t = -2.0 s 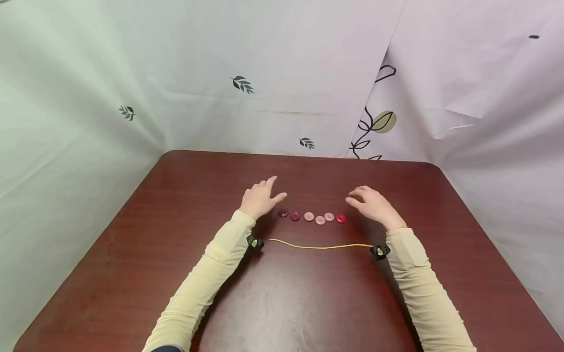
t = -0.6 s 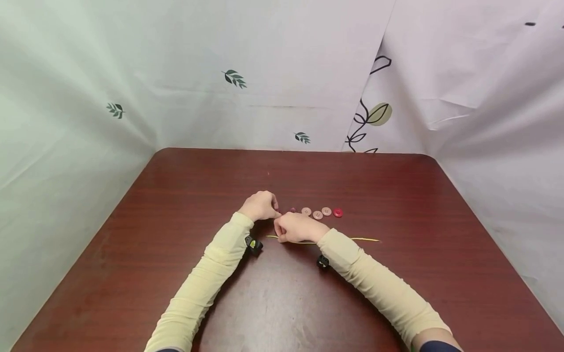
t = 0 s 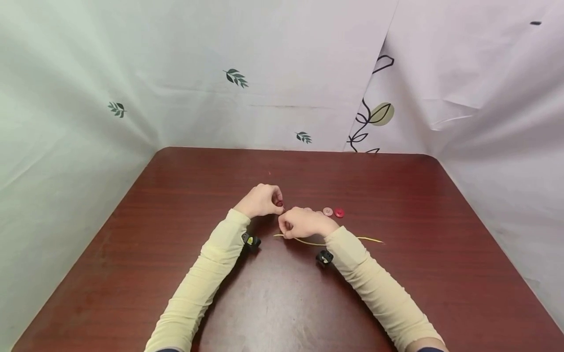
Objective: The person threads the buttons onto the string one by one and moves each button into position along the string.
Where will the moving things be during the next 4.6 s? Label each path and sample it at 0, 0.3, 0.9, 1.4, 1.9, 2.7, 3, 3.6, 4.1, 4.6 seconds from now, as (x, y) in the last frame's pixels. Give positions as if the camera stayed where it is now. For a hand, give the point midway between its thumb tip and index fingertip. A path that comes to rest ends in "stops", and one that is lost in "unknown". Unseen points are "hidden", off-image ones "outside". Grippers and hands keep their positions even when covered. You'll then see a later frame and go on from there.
yellow string: (321, 244) (324, 242) (325, 240) (326, 229) (323, 227) (323, 224) (321, 223) (320, 223) stops
dark red button: (279, 203) (280, 200) (281, 196) (286, 195) (291, 191) (294, 191) stops
left hand: (277, 207) (281, 202) (279, 198) (283, 198) (288, 195) stops
right hand: (281, 238) (280, 228) (289, 215) (291, 199) (294, 195) (298, 190) (297, 191) (294, 193) stops

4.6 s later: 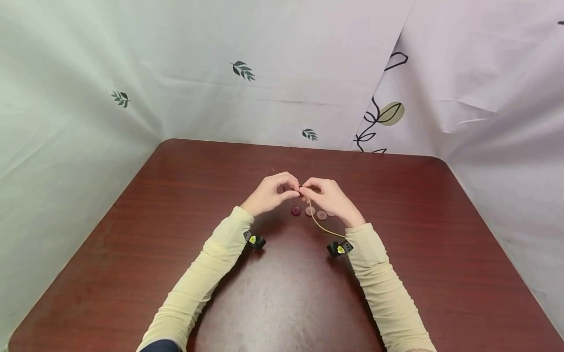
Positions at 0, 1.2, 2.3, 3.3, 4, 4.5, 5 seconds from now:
yellow string: (320, 226) (323, 218) (322, 210) (321, 209) (318, 208) (314, 207) (312, 207)
dark red button: (301, 191) (307, 196) (321, 211) (330, 213) (334, 217) (337, 223) (341, 226)
left hand: (296, 194) (289, 188) (271, 188) (263, 185) (260, 183) stops
right hand: (296, 193) (308, 196) (323, 211) (332, 215) (337, 219) (341, 221) (345, 224)

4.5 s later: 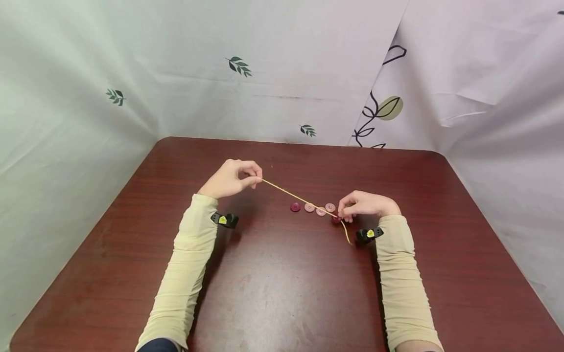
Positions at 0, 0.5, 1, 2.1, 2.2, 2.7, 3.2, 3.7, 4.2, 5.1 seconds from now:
yellow string: (313, 204) (310, 204) (310, 205) (307, 212) (307, 212) (308, 213) (308, 216) stops
left hand: (255, 180) (254, 181) (253, 181) (254, 181) (254, 182) (257, 182) (265, 185) (271, 186) (278, 190) (283, 192)
right hand: (340, 218) (344, 221) (346, 222) (345, 220) (344, 219) (334, 204) (321, 197) (311, 192) (290, 192) (290, 195)

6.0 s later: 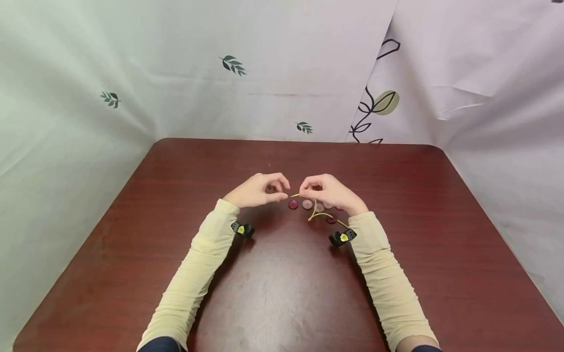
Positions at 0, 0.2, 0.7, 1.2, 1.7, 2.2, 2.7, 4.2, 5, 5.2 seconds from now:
dark red button: (293, 204) (293, 204) (293, 204) (293, 206) (291, 204) (291, 201) (291, 196) (290, 188) (291, 182) (291, 182)
left hand: (283, 195) (286, 199) (294, 215) (289, 214) (291, 210) (293, 204) (292, 202) (293, 191) stops

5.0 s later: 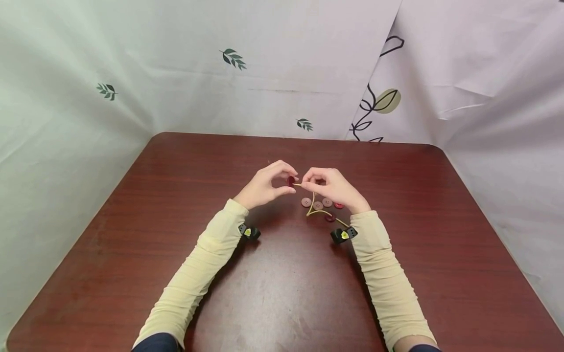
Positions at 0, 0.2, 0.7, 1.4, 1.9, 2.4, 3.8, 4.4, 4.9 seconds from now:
dark red button: (292, 180) (291, 180) (292, 181) (295, 183) (295, 183) (298, 180) (299, 188) (299, 193) (299, 198)
left hand: (292, 185) (292, 185) (293, 186) (295, 185) (293, 189) (294, 188) (286, 178) (284, 177) (280, 175)
right hand: (299, 186) (299, 186) (299, 186) (297, 189) (295, 186) (296, 184) (300, 189) (300, 193) (299, 200)

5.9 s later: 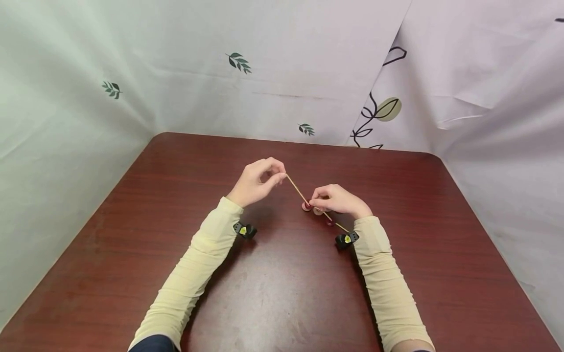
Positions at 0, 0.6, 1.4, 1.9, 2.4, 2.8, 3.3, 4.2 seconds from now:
dark red button: (308, 205) (311, 208) (320, 213) (325, 218) stops
left hand: (280, 175) (277, 173) (274, 170) (271, 167) (270, 166) (268, 165) (269, 165) (276, 170)
right hand: (309, 207) (314, 209) (322, 214) (326, 217) (330, 220) (331, 221) (337, 222) (316, 199)

